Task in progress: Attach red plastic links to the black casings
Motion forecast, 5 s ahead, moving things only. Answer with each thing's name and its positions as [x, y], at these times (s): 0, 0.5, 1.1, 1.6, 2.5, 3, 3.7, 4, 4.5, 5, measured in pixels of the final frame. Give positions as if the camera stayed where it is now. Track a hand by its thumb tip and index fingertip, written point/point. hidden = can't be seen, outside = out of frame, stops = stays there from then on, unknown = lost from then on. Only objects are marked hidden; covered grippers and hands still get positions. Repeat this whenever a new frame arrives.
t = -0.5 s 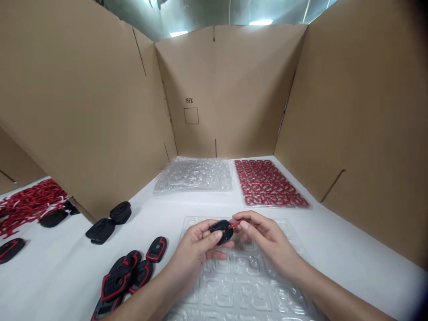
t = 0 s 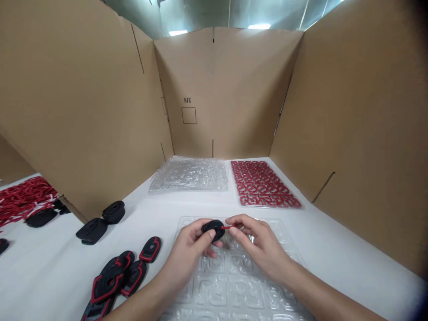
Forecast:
black key casing: [213, 230] [211, 228] [215, 234] [208, 228] [211, 233] [216, 239] [213, 240] [213, 241] [208, 242] [194, 221]
red plastic link: [227, 227] [226, 228] [229, 226] [224, 228] [222, 235] [230, 237] [228, 230] [228, 234] [222, 244] [236, 227]
left hand: [221, 230]/[224, 227] [218, 227]/[221, 225] [224, 240]/[227, 234] [217, 230]/[214, 232] [215, 227]/[215, 235] [221, 230]/[222, 227] [224, 234]/[219, 231] [224, 236]/[221, 229] [225, 235]/[216, 235] [199, 210]/[197, 206]
right hand: [232, 229]/[227, 229] [234, 232]/[228, 237] [228, 240]/[230, 243] [234, 238]/[231, 223] [233, 239]/[222, 240] [230, 232]/[230, 237] [229, 235]/[225, 233] [232, 235]/[224, 238] [228, 246]/[218, 246] [237, 218]/[233, 221]

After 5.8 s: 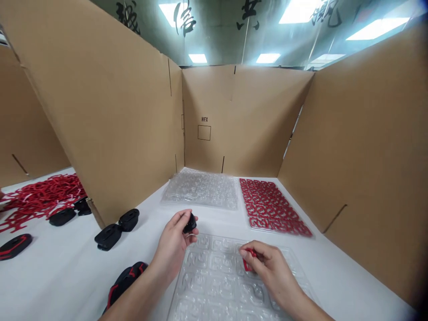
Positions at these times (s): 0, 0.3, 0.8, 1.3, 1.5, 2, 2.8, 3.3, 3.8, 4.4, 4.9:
black key casing: [189, 223] [186, 231] [184, 228] [187, 238] [188, 240] [184, 234] [199, 235] [206, 234] [203, 236] [168, 225] [168, 228]
red plastic link: [249, 259] [236, 251] [207, 226] [211, 218] [209, 223] [199, 243] hidden hidden hidden [203, 244] [203, 244]
left hand: [193, 211]/[192, 214] [196, 217]/[185, 228] [190, 208]/[186, 220] [196, 220]/[197, 217] [197, 222]/[199, 217] [192, 216]/[192, 214] [207, 223]/[205, 220] [212, 234]/[216, 226] [217, 235]/[219, 234] [166, 233]/[170, 222] [169, 233]/[169, 222]
right hand: [241, 250]/[242, 262] [234, 255]/[243, 268] [207, 228]/[208, 235] [213, 223]/[211, 227] [212, 229]/[208, 230] [206, 247]/[204, 251] [203, 252]/[197, 252] [210, 240]/[210, 250] [217, 236]/[212, 240] [210, 243]/[206, 247] [210, 243]/[207, 248]

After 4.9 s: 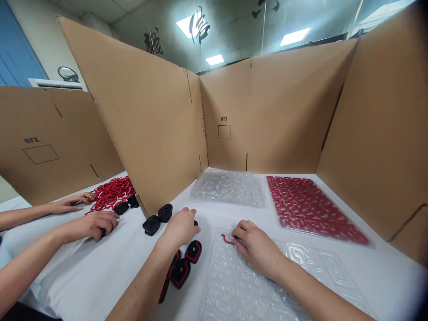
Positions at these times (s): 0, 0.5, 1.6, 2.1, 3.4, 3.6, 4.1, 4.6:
black key casing: [195, 223] [210, 235] [191, 229] stops
black key casing: [193, 251] hidden [233, 226] [229, 225] [227, 224] [227, 229] [226, 224] [222, 221]
left hand: [197, 227]/[196, 217] [209, 238]/[212, 235] [235, 223]/[232, 227] [236, 224]/[232, 232] [235, 227]/[234, 229] [234, 222]/[233, 233] [234, 227]/[229, 225] [230, 222]/[228, 223]
right hand: [236, 239]/[233, 244] [239, 241]/[237, 247] [232, 236]/[240, 238] [234, 230]/[238, 234] [238, 222]/[238, 231] [239, 220]/[244, 239] [235, 234]/[237, 243] [235, 234]/[236, 240]

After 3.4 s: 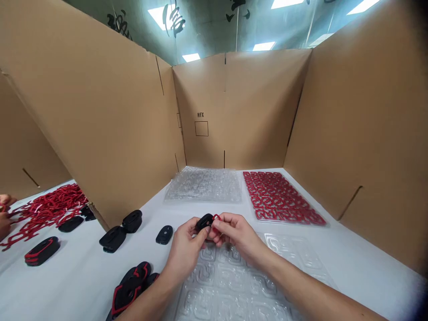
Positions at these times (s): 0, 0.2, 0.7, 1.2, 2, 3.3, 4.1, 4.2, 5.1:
red plastic link: [216, 218] [214, 225] [211, 228] [208, 227] [216, 222] [209, 223] [210, 228] [211, 222] [214, 219]
left hand: [212, 226]/[212, 228] [211, 220]/[210, 232] [211, 225]/[206, 225] [206, 221]/[205, 222] [212, 227]/[212, 220] [209, 223]/[206, 219] [207, 221]/[202, 224] [206, 219]/[204, 220] [207, 220]/[202, 224]
right hand: [215, 220]/[215, 230] [216, 218]/[221, 237] [212, 234]/[214, 243] [213, 234]/[213, 240] [220, 225]/[217, 236] [216, 229]/[210, 234] [213, 230]/[215, 240] [217, 222]/[216, 233] [219, 214]/[218, 220]

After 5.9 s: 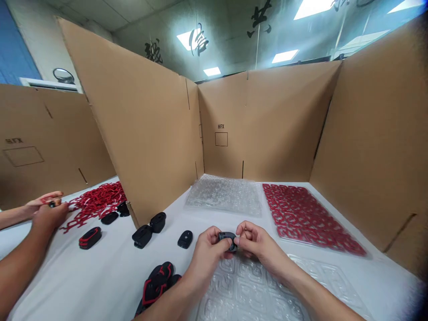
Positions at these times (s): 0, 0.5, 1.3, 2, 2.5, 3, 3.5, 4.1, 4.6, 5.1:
black key casing: [227, 241] [220, 234] [241, 243] [238, 248] [226, 242] [229, 246] [232, 250] [228, 243] [214, 231] [222, 247]
red plastic link: [238, 236] [231, 233] [247, 229] [241, 232] [241, 234] [242, 237] [244, 242] [240, 244] [242, 234] [232, 229]
left hand: [236, 237]/[225, 240] [225, 230]/[222, 230] [246, 251]/[240, 243] [242, 253]/[238, 238] [237, 241]/[241, 234] [242, 245]/[245, 246] [245, 247]/[246, 249] [239, 239]/[240, 240] [223, 226]/[221, 221] [232, 232]/[235, 237]
right hand: [234, 236]/[239, 235] [234, 235]/[232, 234] [245, 221]/[242, 224] [236, 230]/[242, 236] [241, 224]/[241, 232] [241, 223]/[242, 228] [241, 223]/[238, 236] [237, 229]/[238, 230] [238, 227]/[237, 223] [238, 227]/[238, 232]

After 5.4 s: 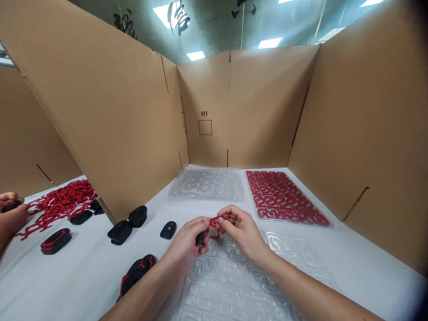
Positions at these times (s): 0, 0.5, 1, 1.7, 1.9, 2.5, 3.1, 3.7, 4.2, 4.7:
black key casing: [201, 238] [213, 232] [208, 231] [204, 222] [201, 221] [199, 231] [195, 229] [189, 224] [191, 224] [196, 232]
red plastic link: [215, 222] [215, 224] [216, 218] [213, 216] [212, 220] [212, 214] [210, 213] [207, 219] [204, 224] [206, 228]
left hand: [214, 221]/[216, 225] [208, 216]/[216, 218] [217, 222]/[214, 219] [212, 220]/[208, 212] [209, 217]/[205, 211] [208, 214]/[208, 221] [207, 215]/[207, 221] [197, 207]/[196, 217] [198, 209]/[199, 215] [202, 229]/[211, 229]
right hand: [217, 219]/[218, 217] [220, 220]/[218, 220] [222, 213]/[217, 212] [217, 217]/[216, 218] [214, 225]/[213, 222] [218, 219]/[217, 219] [220, 215]/[216, 216] [215, 223]/[210, 224] [213, 228]/[207, 234] [211, 232]/[205, 236]

